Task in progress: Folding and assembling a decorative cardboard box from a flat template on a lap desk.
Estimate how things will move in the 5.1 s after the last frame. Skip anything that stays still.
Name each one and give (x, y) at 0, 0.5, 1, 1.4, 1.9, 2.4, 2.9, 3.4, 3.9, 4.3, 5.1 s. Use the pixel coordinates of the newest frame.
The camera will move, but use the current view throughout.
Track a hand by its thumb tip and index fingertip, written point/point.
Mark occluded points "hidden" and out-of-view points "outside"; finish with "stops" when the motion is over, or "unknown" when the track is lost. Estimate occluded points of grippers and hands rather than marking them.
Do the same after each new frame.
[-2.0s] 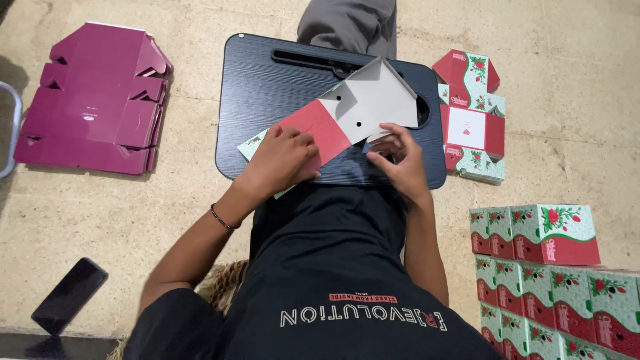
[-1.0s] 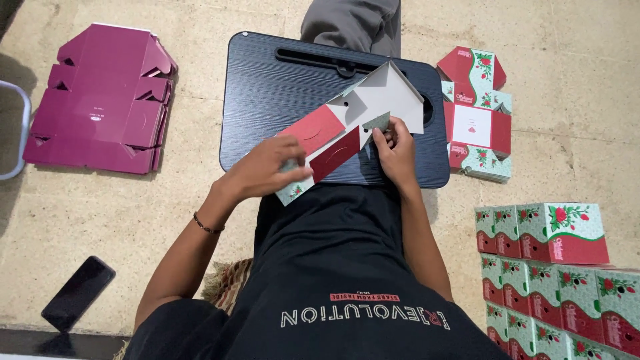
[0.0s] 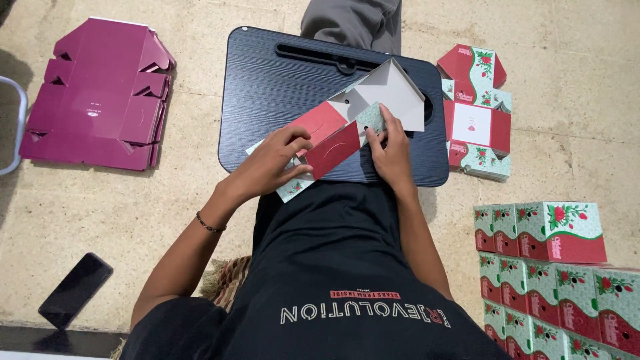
left hand: (311, 170)/(311, 152) (323, 180)/(327, 142) (338, 173)/(324, 131) (337, 161)/(337, 133) (362, 158)/(360, 128) (358, 154)/(358, 126) stops
right hand: (372, 127)/(381, 105) (369, 130)/(379, 108) (368, 131)/(370, 113) (368, 132)/(371, 117) (365, 136)/(371, 129) (361, 134)/(378, 116) (369, 132)/(380, 119) (363, 133)/(388, 112) (356, 138)/(388, 112) (372, 130)/(394, 110) (361, 134)/(388, 115)

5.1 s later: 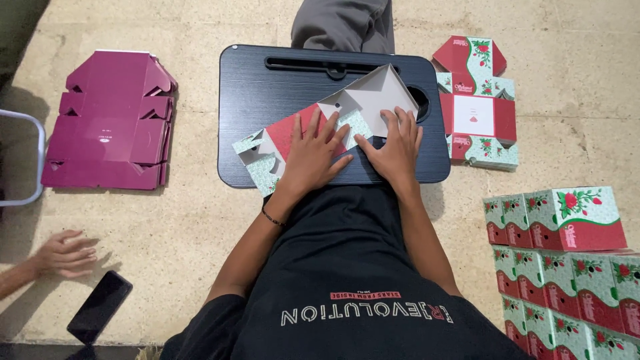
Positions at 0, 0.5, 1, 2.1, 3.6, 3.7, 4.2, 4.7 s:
red and mint floral cardboard box: (328, 128) (327, 129) (320, 128) (297, 140) stops
left hand: (352, 156)/(348, 128) (353, 157)/(356, 133) (341, 153)/(349, 140) (329, 134)/(320, 103) (356, 161)/(359, 140) (356, 160)/(358, 139) (356, 159)/(356, 138) (360, 169)/(356, 135)
right hand: (355, 136)/(381, 114) (367, 131)/(390, 113) (383, 134)/(403, 105) (366, 136)/(381, 127) (369, 139)/(389, 120) (378, 136)/(405, 117) (371, 139)/(404, 109) (378, 135)/(411, 109)

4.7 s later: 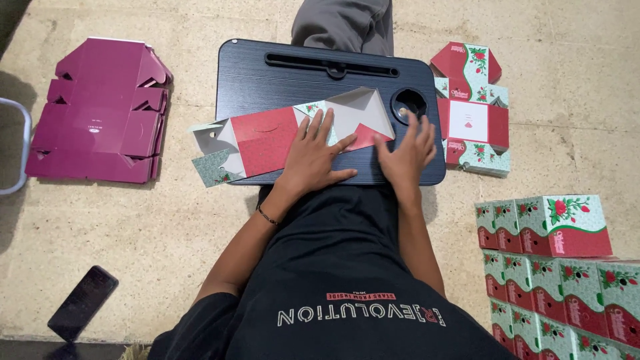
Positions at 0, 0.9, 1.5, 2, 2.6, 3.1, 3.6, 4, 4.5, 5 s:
red and mint floral cardboard box: (294, 136) (293, 136) (294, 136) (294, 137) (293, 137) (304, 129) (312, 126) (311, 122) (320, 121) (333, 126)
left hand: (357, 170)/(354, 136) (357, 170)/(354, 137) (357, 170)/(354, 136) (356, 170)/(355, 136) (357, 170)/(355, 136) (316, 147)/(318, 120) (228, 146)/(224, 139) (245, 142)/(248, 139) (269, 127)/(269, 129) (276, 122)/(273, 125)
right hand: (375, 137)/(409, 112) (384, 134)/(415, 111) (353, 146)/(383, 112) (366, 140)/(390, 111) (375, 137)/(394, 113) (380, 137)/(394, 139) (339, 134)/(342, 114) (316, 139)/(315, 133) (315, 139)/(309, 134) (312, 132)/(308, 131)

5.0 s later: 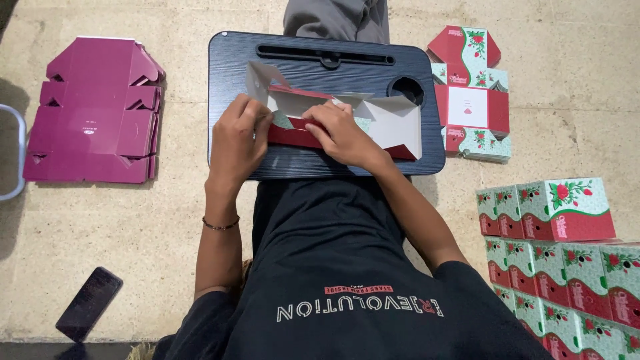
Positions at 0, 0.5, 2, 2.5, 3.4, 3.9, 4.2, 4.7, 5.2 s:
red and mint floral cardboard box: (328, 118) (334, 118) (337, 120) (340, 119) (305, 110) (322, 87) (318, 78) (310, 99) (310, 99)
left hand: (269, 116)/(266, 119) (290, 118)/(288, 121) (295, 125)/(296, 126) (300, 131)/(306, 132) (265, 151)/(273, 149) (288, 124)/(296, 121) (296, 128)/(304, 112) (271, 132)/(294, 110) (307, 128)/(304, 129)
right hand: (307, 125)/(302, 124) (307, 123)/(305, 121) (310, 132)/(306, 119) (310, 131)/(305, 126) (299, 134)/(295, 137) (307, 116)/(302, 116) (305, 125)/(304, 111) (334, 103)/(335, 92) (332, 118)/(327, 113)

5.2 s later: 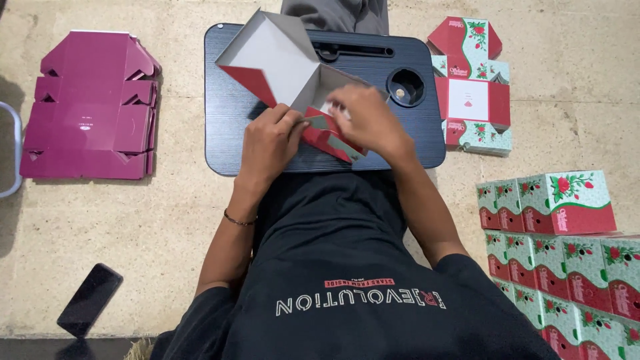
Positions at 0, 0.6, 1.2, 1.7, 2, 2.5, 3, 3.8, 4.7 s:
red and mint floral cardboard box: (308, 92) (303, 82) (302, 89) (300, 86) (300, 80) (300, 75) (325, 94) (322, 119) (320, 122)
left hand: (305, 122)/(303, 124) (305, 115)/(306, 114) (304, 120)/(305, 122) (307, 125)/(312, 127) (305, 123)/(308, 123) (312, 123)/(317, 116) (293, 107)/(299, 97) (287, 93)/(282, 115) (275, 118)/(275, 129)
right hand: (330, 112)/(326, 106) (330, 112)/(319, 119) (350, 130)/(347, 127) (340, 134)/(333, 133) (348, 112)/(344, 112) (326, 124)/(317, 111) (358, 98)/(368, 98) (368, 103)/(382, 127) (360, 129)/(363, 147)

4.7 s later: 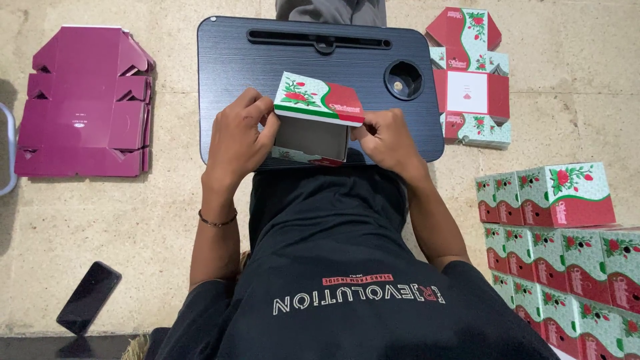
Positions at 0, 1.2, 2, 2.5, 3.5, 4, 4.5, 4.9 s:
red and mint floral cardboard box: (316, 116) (335, 103) (340, 102) (342, 100) (342, 102) (338, 101) (351, 100) (348, 96)
left hand: (271, 112)/(271, 124) (309, 125)/(310, 109) (310, 129)/(317, 120) (311, 126)/(316, 119) (325, 133)/(300, 75) (335, 151)/(307, 80) (348, 158)/(324, 90) (350, 154)/(315, 87)
right hand: (357, 123)/(360, 141) (367, 129)/(370, 112) (367, 132)/(371, 118) (369, 134)/(370, 124) (380, 124)/(393, 96) (378, 129)/(383, 99) (383, 132)/(380, 114) (379, 133)/(370, 116)

